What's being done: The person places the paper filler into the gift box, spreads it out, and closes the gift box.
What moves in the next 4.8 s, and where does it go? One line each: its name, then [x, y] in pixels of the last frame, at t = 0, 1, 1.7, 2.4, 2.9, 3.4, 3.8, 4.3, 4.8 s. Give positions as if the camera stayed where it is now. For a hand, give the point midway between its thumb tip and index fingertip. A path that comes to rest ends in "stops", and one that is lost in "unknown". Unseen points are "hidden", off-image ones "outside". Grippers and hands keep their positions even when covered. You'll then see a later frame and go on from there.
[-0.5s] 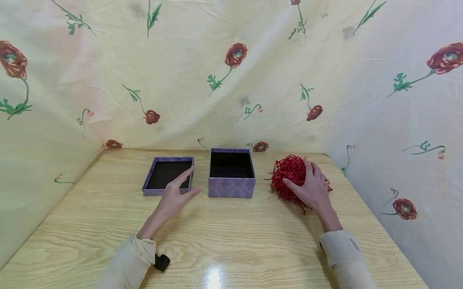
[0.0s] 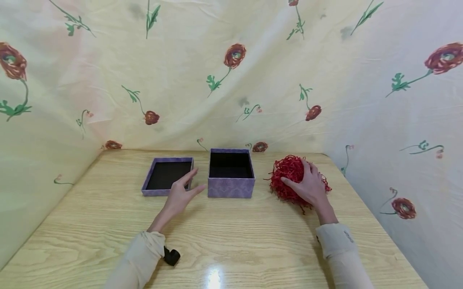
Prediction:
red shredded paper filler: [297, 179] [297, 180] [296, 181] [295, 182] [296, 179] [290, 171] [284, 164] [274, 157] [262, 155]
left hand: [209, 176] [216, 172] stops
right hand: [300, 169] [298, 174] [299, 175] [301, 176] [306, 172] [301, 165] [296, 158] [286, 151] [274, 149]

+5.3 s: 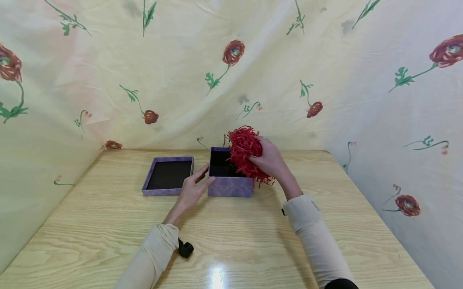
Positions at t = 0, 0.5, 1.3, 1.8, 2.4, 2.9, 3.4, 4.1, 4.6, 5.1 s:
red shredded paper filler: [247, 153] [236, 150] [230, 159] [227, 162] [227, 163] stops
right hand: [258, 147] [248, 146] [235, 155] [230, 161] [230, 160] [242, 153] [236, 159] [232, 162] [235, 156] [237, 157]

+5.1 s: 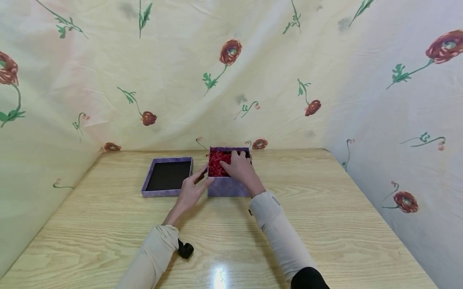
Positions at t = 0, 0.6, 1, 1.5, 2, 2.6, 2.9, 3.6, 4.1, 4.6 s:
right hand: [236, 157] [230, 160] [231, 157] [237, 166] [234, 169] [232, 162] [225, 167] stops

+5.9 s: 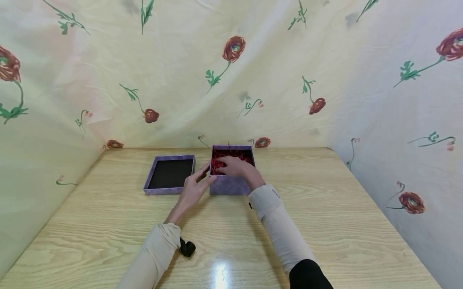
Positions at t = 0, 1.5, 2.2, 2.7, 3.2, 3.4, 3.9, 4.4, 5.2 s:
red shredded paper filler: [222, 162] [222, 162] [221, 164] [236, 167] stops
left hand: [220, 169] [220, 169] [218, 167] [187, 160] [160, 168] [157, 171] [158, 179] stops
right hand: [224, 164] [223, 164] [226, 158] [209, 165] [191, 178] stops

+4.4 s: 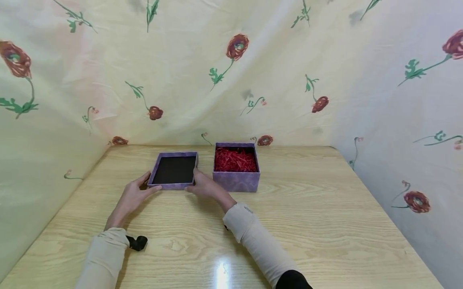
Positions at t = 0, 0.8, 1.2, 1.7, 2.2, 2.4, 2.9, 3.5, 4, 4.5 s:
purple gift box lid with ribbon: [174, 170] [172, 171] [171, 167] [169, 162] [173, 154] [176, 150] [193, 143] [213, 140] [224, 139] [231, 140]
left hand: [161, 178] [162, 178] [160, 176] [157, 171] [160, 163] [164, 161] [181, 152] [202, 148] [213, 147] [221, 146]
right hand: [197, 175] [197, 173] [195, 170] [192, 165] [196, 159] [200, 155] [218, 147] [237, 145] [250, 145] [257, 145]

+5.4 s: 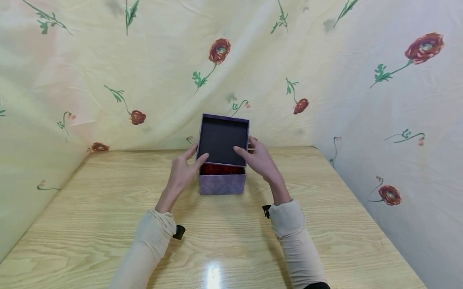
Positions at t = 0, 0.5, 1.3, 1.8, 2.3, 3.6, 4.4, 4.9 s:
purple gift box lid with ribbon: [224, 140] [222, 139] [223, 134] [222, 140] [223, 148] [222, 159] stops
left hand: [210, 148] [207, 144] [204, 141] [208, 141] [212, 155] [212, 167] [212, 170] [212, 172]
right hand: [247, 140] [246, 138] [255, 133] [251, 142] [248, 156] [247, 168] [247, 171] [247, 172]

